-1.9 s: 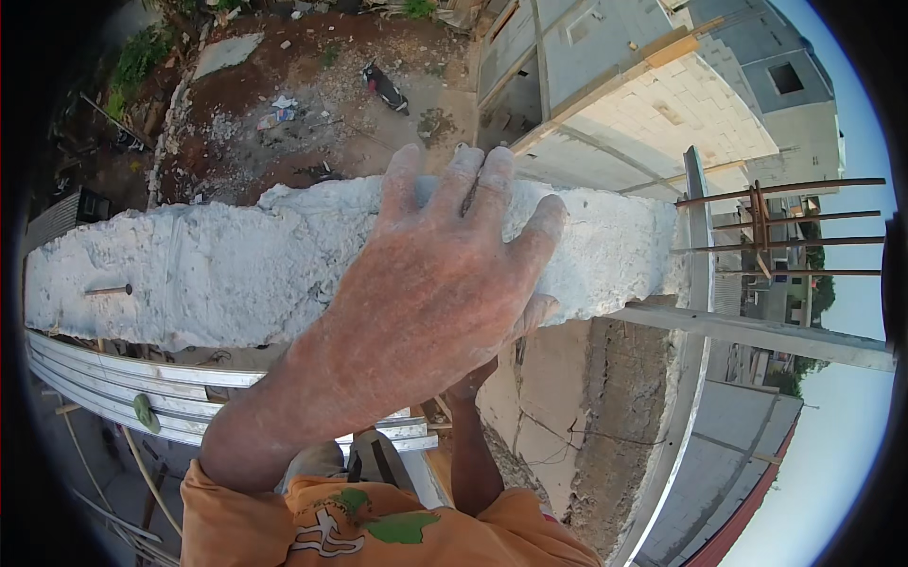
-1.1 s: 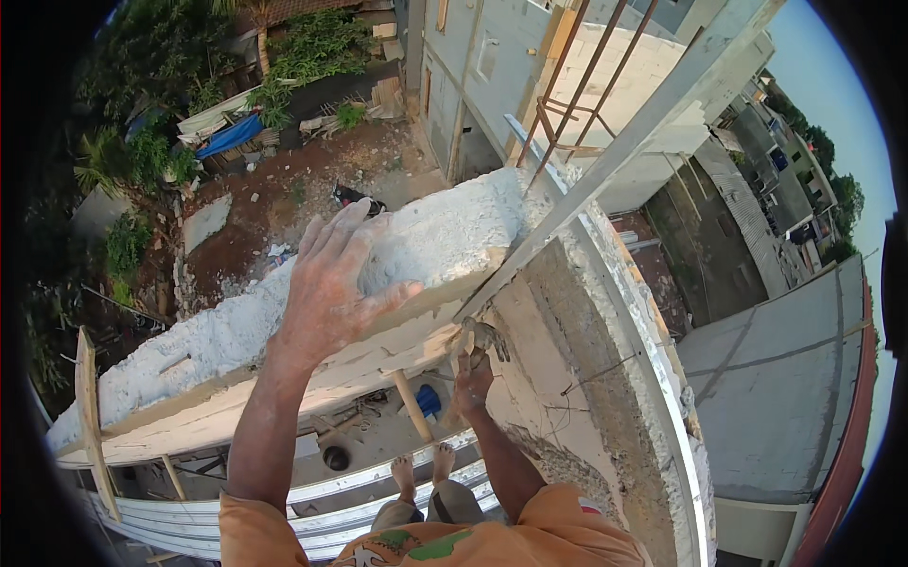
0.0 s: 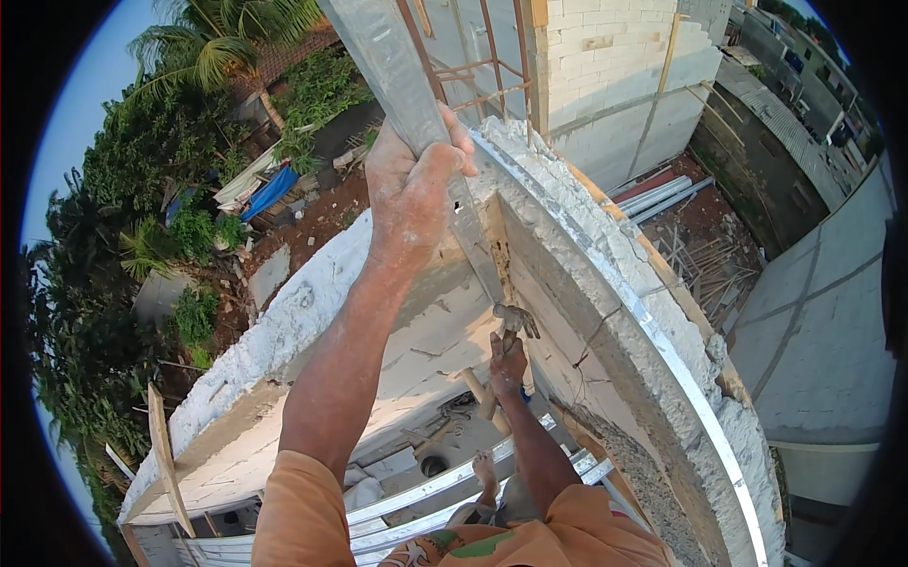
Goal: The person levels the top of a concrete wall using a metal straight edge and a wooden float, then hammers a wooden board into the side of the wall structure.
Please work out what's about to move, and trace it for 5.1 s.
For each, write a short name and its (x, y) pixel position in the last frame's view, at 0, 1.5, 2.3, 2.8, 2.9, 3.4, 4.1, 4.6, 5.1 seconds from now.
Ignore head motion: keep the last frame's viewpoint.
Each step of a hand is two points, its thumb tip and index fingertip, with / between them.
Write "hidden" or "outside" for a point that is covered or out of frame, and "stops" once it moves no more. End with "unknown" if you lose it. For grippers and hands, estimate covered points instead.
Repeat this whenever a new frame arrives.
long metal straight edge: (451, 196) (454, 200) (441, 192) (450, 193) (442, 195) (436, 247) (348, 343) (305, 384) (343, 385)
claw hammer with wooden handle: (508, 340) (515, 377) (523, 268) (531, 252) (527, 254) (553, 311) (465, 408) (516, 429) (555, 448)
left hand: (453, 150)/(453, 121) (465, 121)/(463, 112) (455, 132)/(460, 126) (454, 119)/(460, 117) (447, 118)/(454, 117) (439, 164)/(451, 151) (382, 358)/(380, 343) (340, 377)/(334, 365) (385, 395)/(388, 381)
right hand: (492, 333)/(505, 346) (495, 377)/(503, 374) (491, 255)/(501, 231) (500, 246)/(508, 233) (500, 256)/(505, 234) (509, 306)/(519, 304) (456, 413)/(450, 395) (546, 437)/(529, 424) (537, 460)/(544, 444)

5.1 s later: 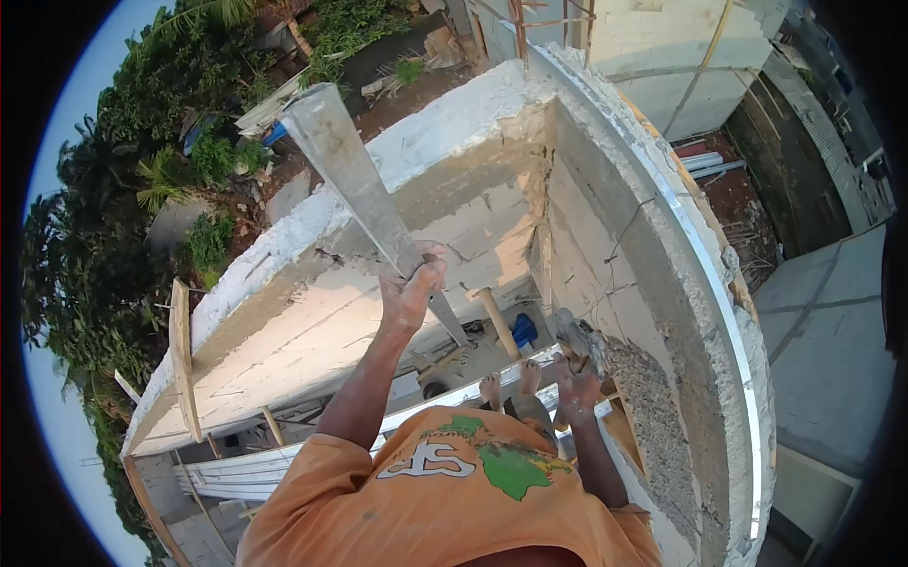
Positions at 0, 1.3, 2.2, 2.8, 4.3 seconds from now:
long metal straight edge: (397, 252) (282, 296) (255, 317) (312, 338) (352, 161)
claw hammer with wooden handle: (573, 357) (526, 331) (498, 328) (448, 328) (561, 349)
left hand: (436, 266)/(439, 255) (282, 267)/(276, 263) (247, 285)/(251, 283) (332, 341)/(345, 336) (344, 108)/(372, 103)
right hand: (556, 366)/(564, 352) (517, 340)/(523, 337) (488, 339)/(493, 335) (424, 325)/(430, 315) (536, 358)/(543, 342)

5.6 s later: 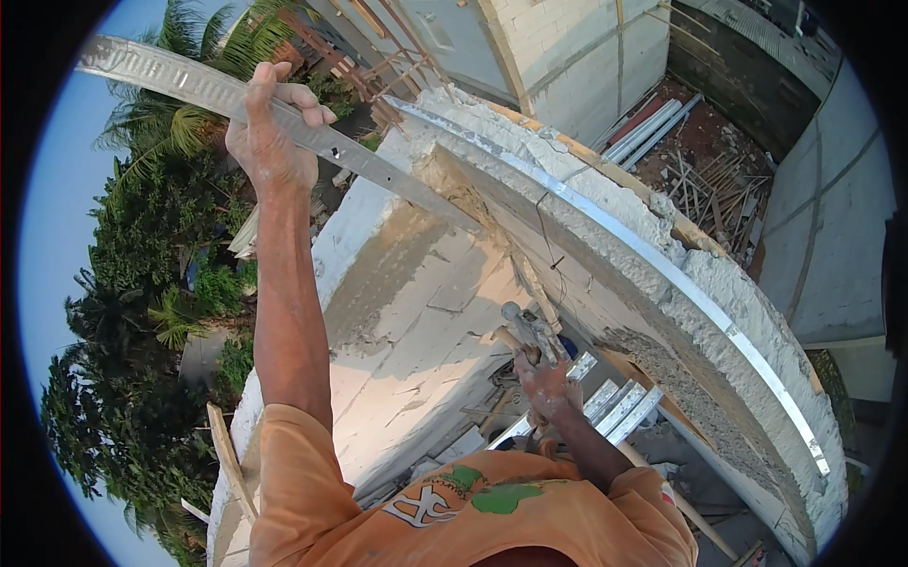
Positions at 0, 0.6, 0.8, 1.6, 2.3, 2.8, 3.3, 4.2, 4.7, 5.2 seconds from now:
long metal straight edge: (312, 137) (348, 142) (361, 140) (364, 131) (383, 127) (386, 118) (379, 134) (391, 144) (392, 141) (395, 136)
claw hammer with wooden handle: (531, 346) (519, 307) (515, 297) (483, 221) (489, 208) (506, 204) (501, 200) (496, 222) (491, 227) (471, 213)
left hand: (264, 71)/(289, 68) (321, 81)/(340, 84) (329, 87)/(349, 90) (359, 92)/(381, 96) (382, 87)/(400, 86) (392, 75)/(408, 96) (381, 86)/(398, 90) (441, 211)/(439, 168) (431, 200)/(433, 163) (428, 204)/(435, 176)
right hand: (544, 350)/(526, 344) (508, 320)/(500, 305) (494, 307)/(494, 290) (457, 231)/(468, 213) (484, 205)/(480, 201) (476, 205)/(487, 184) (475, 205)/(478, 188) (461, 224)/(464, 200) (474, 210)/(469, 200) (449, 215)/(460, 205)

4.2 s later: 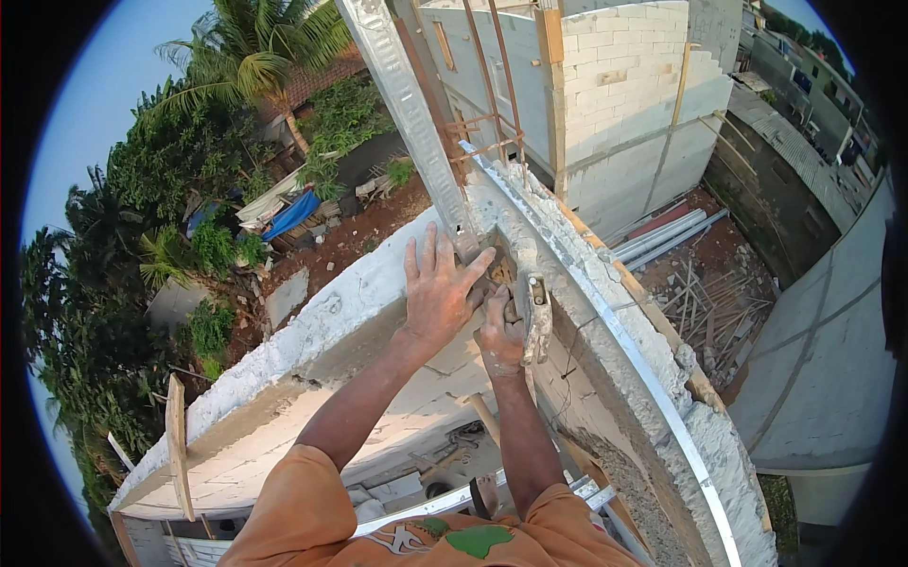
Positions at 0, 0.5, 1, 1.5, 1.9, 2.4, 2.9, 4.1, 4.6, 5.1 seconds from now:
long metal straight edge: (450, 206) (451, 204) (455, 199) (464, 197) (469, 200) (469, 196) (467, 195) (477, 202) stops
claw hammer with wooden handle: (522, 315) (518, 320) (504, 301) (515, 303) (527, 337) (516, 343) (523, 342) (514, 296) (521, 293) (523, 308)
left hand: (474, 288)/(489, 248) (470, 275)/(485, 241) (464, 277)/(482, 254) (473, 278)/(481, 262) (473, 276)/(479, 266) (477, 276)/(480, 267) (474, 275)/(479, 266) (474, 276)/(480, 268) (468, 243)/(457, 210) (487, 217)/(455, 175)
right hand: (488, 305)/(499, 283) (506, 298)/(504, 287) (482, 297)/(496, 290) (487, 289)/(495, 271) (496, 330)/(505, 323) (504, 330)/(495, 343) (508, 330)/(501, 341) (490, 303)/(491, 270) (496, 287)/(499, 274) (494, 298)/(505, 279)

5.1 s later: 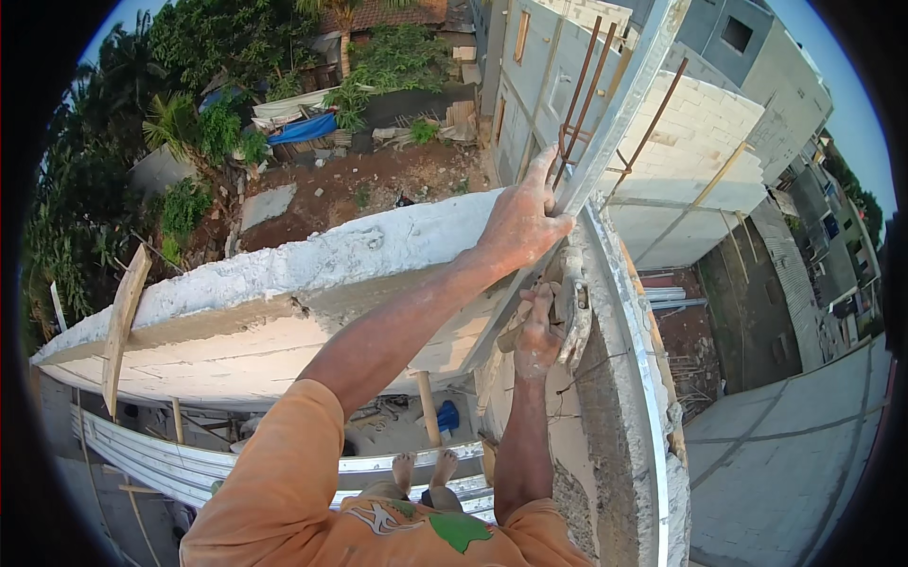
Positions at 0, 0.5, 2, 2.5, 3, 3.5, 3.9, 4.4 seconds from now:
long metal straight edge: (570, 206) (569, 205) (578, 215) (452, 229) (456, 230) (557, 228) (573, 204) (585, 205)
claw hammer with wooden handle: (552, 318) (549, 322) (547, 358) (567, 420) (546, 398) (540, 375) (529, 373) (519, 378)
left hand: (569, 225)/(553, 172) (567, 223)/(561, 207) (609, 233)/(590, 231) (472, 184)/(484, 171) (480, 196)/(495, 180) (594, 202)/(613, 192) (600, 213)/(620, 202) (606, 217)/(621, 211)
right hand: (531, 298)/(544, 284) (557, 294)/(559, 286) (557, 325)/(550, 322) (564, 378)/(561, 377) (530, 372)/(529, 372) (539, 339)/(546, 336) (536, 339)/(542, 335) (529, 346)/(535, 343)

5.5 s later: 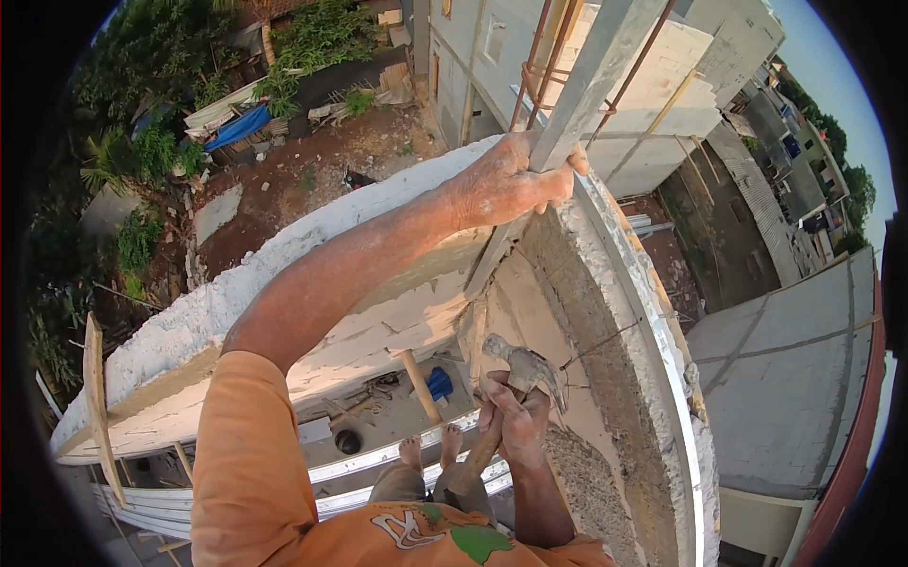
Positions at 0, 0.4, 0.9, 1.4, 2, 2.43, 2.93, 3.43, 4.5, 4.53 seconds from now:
long metal straight edge: (536, 177) (522, 195) stops
claw hammer with wooden handle: (508, 400) (476, 450) (553, 355) (550, 353) (554, 386) (560, 387) (556, 385) (554, 383) (535, 344) (531, 358)
left hand: (567, 191)/(579, 177) (553, 183)/(560, 161) (547, 185)/(555, 159) (540, 185)/(547, 159) (543, 186)/(554, 159) stops
right hand: (495, 381)/(493, 375) (470, 403)/(484, 397) (535, 336)/(529, 337) (535, 336)/(528, 332) (559, 365)/(551, 350) (561, 362)/(547, 350) (556, 364)/(544, 351) (552, 369)/(544, 356) (526, 341)/(522, 344) (521, 344)/(518, 347)

